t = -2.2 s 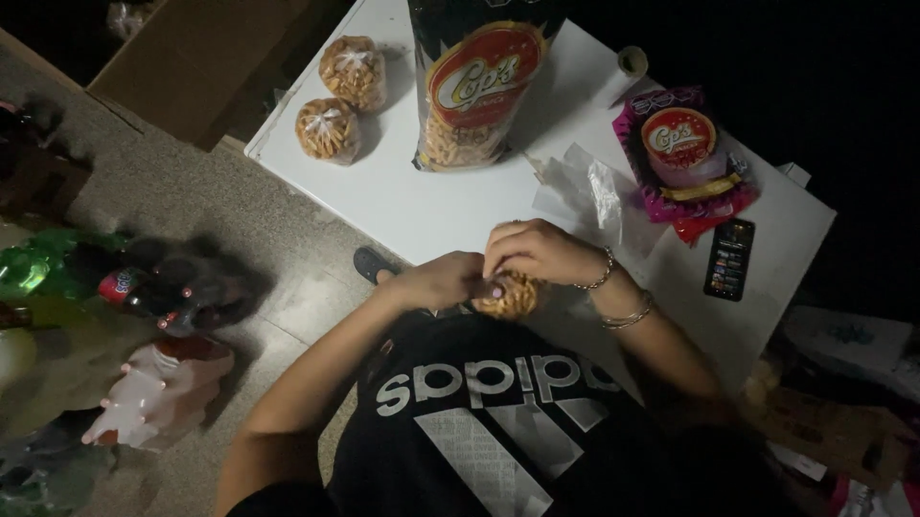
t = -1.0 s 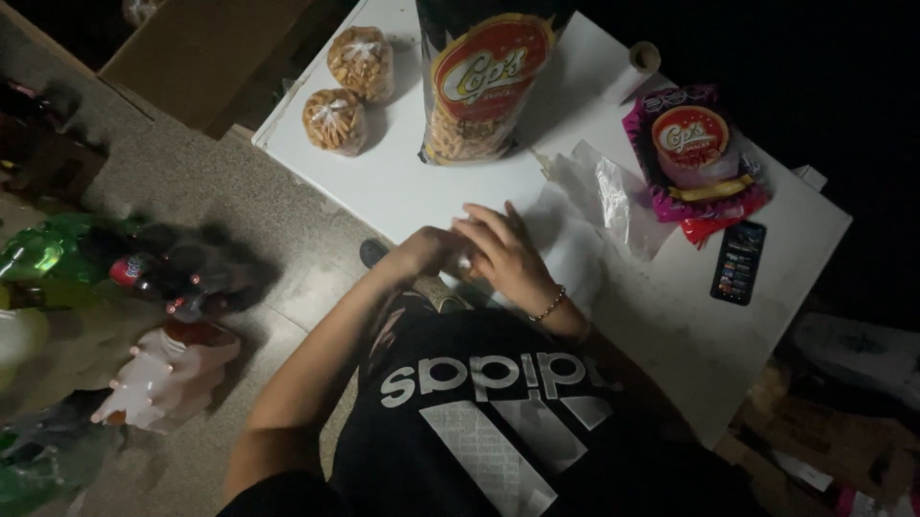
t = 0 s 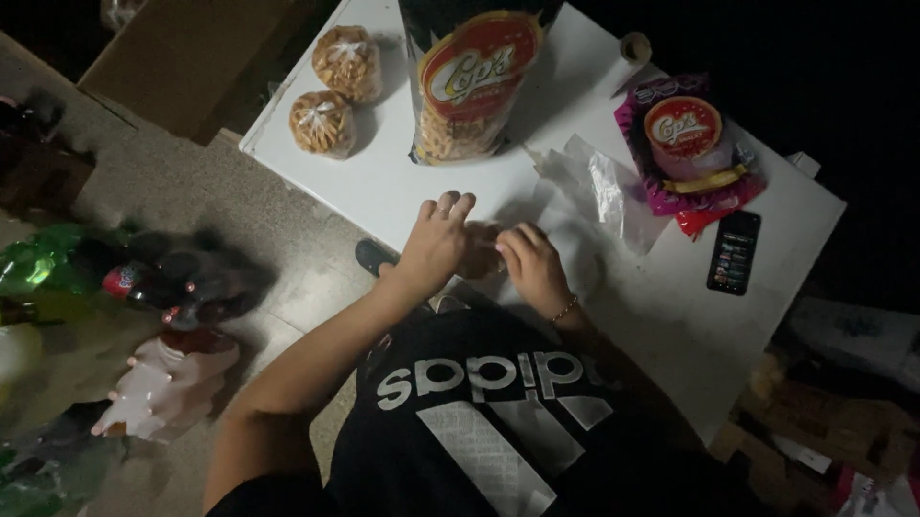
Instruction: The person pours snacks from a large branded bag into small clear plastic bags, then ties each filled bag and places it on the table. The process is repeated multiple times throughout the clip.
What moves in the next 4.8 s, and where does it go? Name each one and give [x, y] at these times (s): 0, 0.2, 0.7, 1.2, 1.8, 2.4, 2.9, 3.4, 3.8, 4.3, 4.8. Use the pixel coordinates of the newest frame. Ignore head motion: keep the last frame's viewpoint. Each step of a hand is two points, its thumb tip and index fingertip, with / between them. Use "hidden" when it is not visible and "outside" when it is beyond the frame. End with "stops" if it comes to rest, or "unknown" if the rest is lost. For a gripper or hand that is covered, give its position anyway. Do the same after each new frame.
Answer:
small clear bag filled with snacks: [482, 248] [487, 227] [495, 249] [490, 248] [473, 232] [474, 230] [476, 230] [389, 118] stops
thin clear plastic bag: [607, 192] [607, 192] [607, 192] [607, 192] [607, 192] [607, 192] [607, 192] [607, 192] [607, 192] [618, 197] [542, 272]
left hand: [462, 240]/[464, 231] [474, 228]/[478, 232] [501, 229]/[494, 227] [494, 248]/[485, 240] [482, 226]/[476, 223] [457, 229]/[463, 229] [474, 249]/[469, 207] [383, 155]/[364, 107] [363, 151]/[346, 99] [442, 252]/[450, 231] [523, 291]/[520, 266]
right hand: [498, 244]/[500, 243] [499, 250]/[500, 244] [506, 224]/[505, 222] [503, 225]/[499, 218] [485, 224]/[492, 210] [480, 238]/[493, 241] [517, 244]/[512, 243] [560, 269]/[553, 266] [618, 234]/[633, 218] [616, 239]/[630, 233] [520, 256]/[519, 258]

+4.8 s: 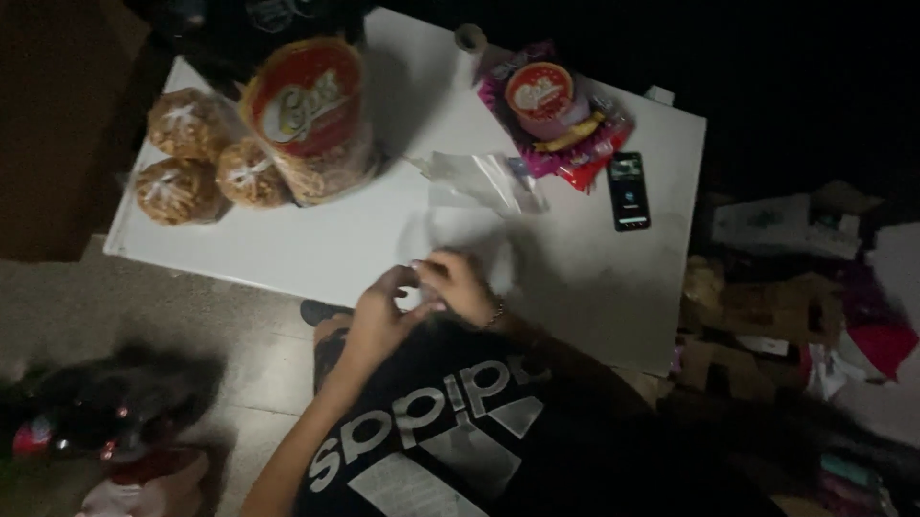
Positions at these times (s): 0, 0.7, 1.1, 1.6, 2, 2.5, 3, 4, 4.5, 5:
thin clear plastic bag: [438, 273] [350, 299] [354, 288] [348, 293] [367, 283] [331, 284] [369, 302] [384, 297] [399, 356] [422, 406]
left hand: [432, 297]/[422, 274] [330, 299]/[327, 289] [337, 297]/[339, 295] [332, 296]/[336, 300] [360, 297]/[358, 302] [331, 287]/[329, 298] [370, 296]/[346, 326] [387, 326]/[382, 321] [360, 366]/[353, 387] [394, 438]/[376, 426]
right hand: [423, 264]/[424, 266] [620, 227]/[656, 208] [613, 200]/[655, 175] [605, 191]/[641, 167] [577, 198]/[603, 189] [439, 247]/[449, 253] [387, 284]/[407, 280] [404, 267]/[386, 239] [436, 279]/[399, 278] [458, 379]/[476, 331]

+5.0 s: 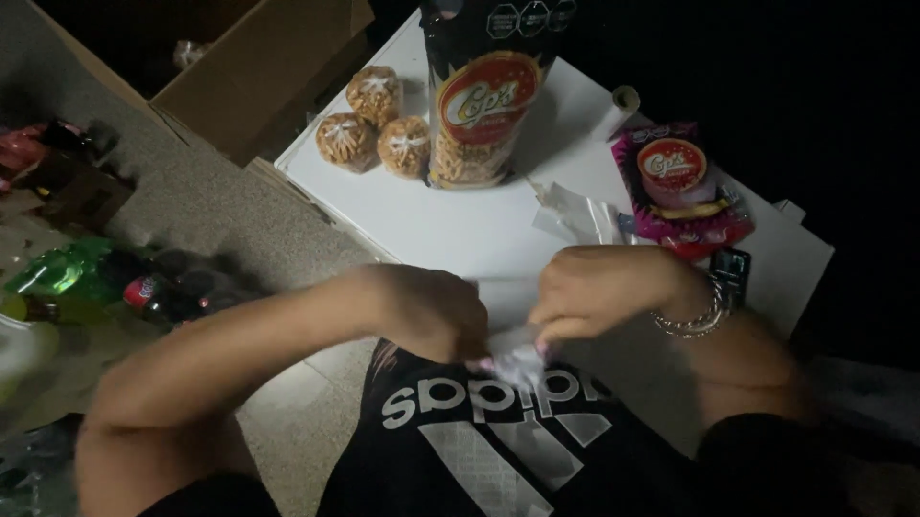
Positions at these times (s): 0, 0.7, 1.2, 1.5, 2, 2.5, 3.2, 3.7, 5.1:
thin clear plastic bag: [513, 352] [481, 256] [473, 221] [472, 215] [472, 215] [472, 215] [472, 215] [472, 215] [449, 193]
large black Cop's snack bag: [484, 93] [484, 93] [484, 93] [484, 93] [484, 93] [484, 93] [484, 93] [484, 93] [587, 170]
left hand: [479, 368]/[461, 357] [446, 293]/[449, 276] [450, 246]/[450, 242] [441, 245]/[440, 242] [430, 246]/[433, 245] [433, 257]/[435, 259] [430, 263]/[436, 259] [410, 254]/[413, 248] [434, 233]/[426, 235]
right hand: [539, 355]/[568, 323] [510, 315]/[494, 278] [480, 264]/[485, 249] [513, 257]/[512, 238] [635, 284]/[659, 270] [702, 299]/[754, 294] [705, 293]/[755, 286] [547, 229]/[593, 191] [678, 172]/[684, 185]

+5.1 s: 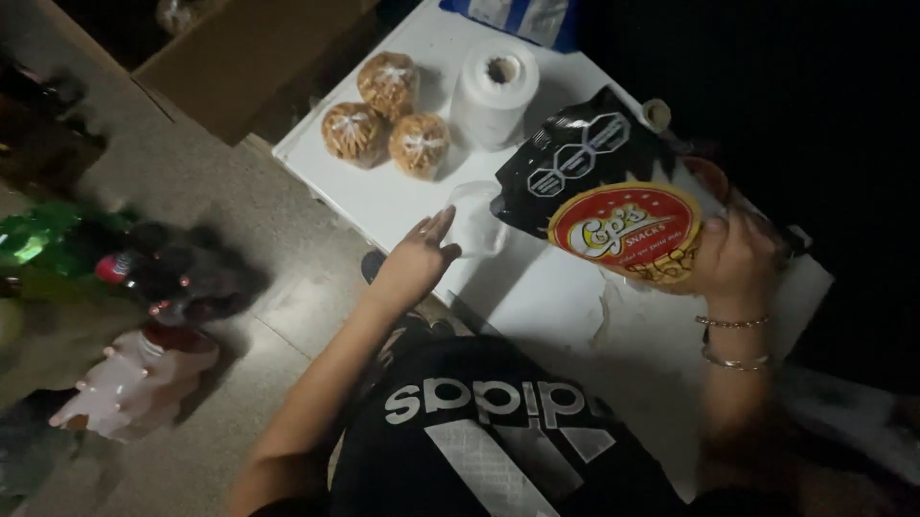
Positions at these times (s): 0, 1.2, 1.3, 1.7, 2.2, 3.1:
thin clear plastic bag: [476, 220] [507, 249] [507, 250] [505, 243] [503, 240] [489, 234]
left hand: [451, 254]/[443, 255] [486, 263]/[483, 266] [487, 263]/[482, 266] [481, 260]/[481, 267] [483, 261]/[476, 264] [477, 265]/[486, 238]
right hand: [719, 218]/[721, 230] [663, 205]/[723, 214] [659, 208]/[723, 215] [653, 201]/[721, 220] [644, 202]/[710, 218] [641, 214]/[700, 221]

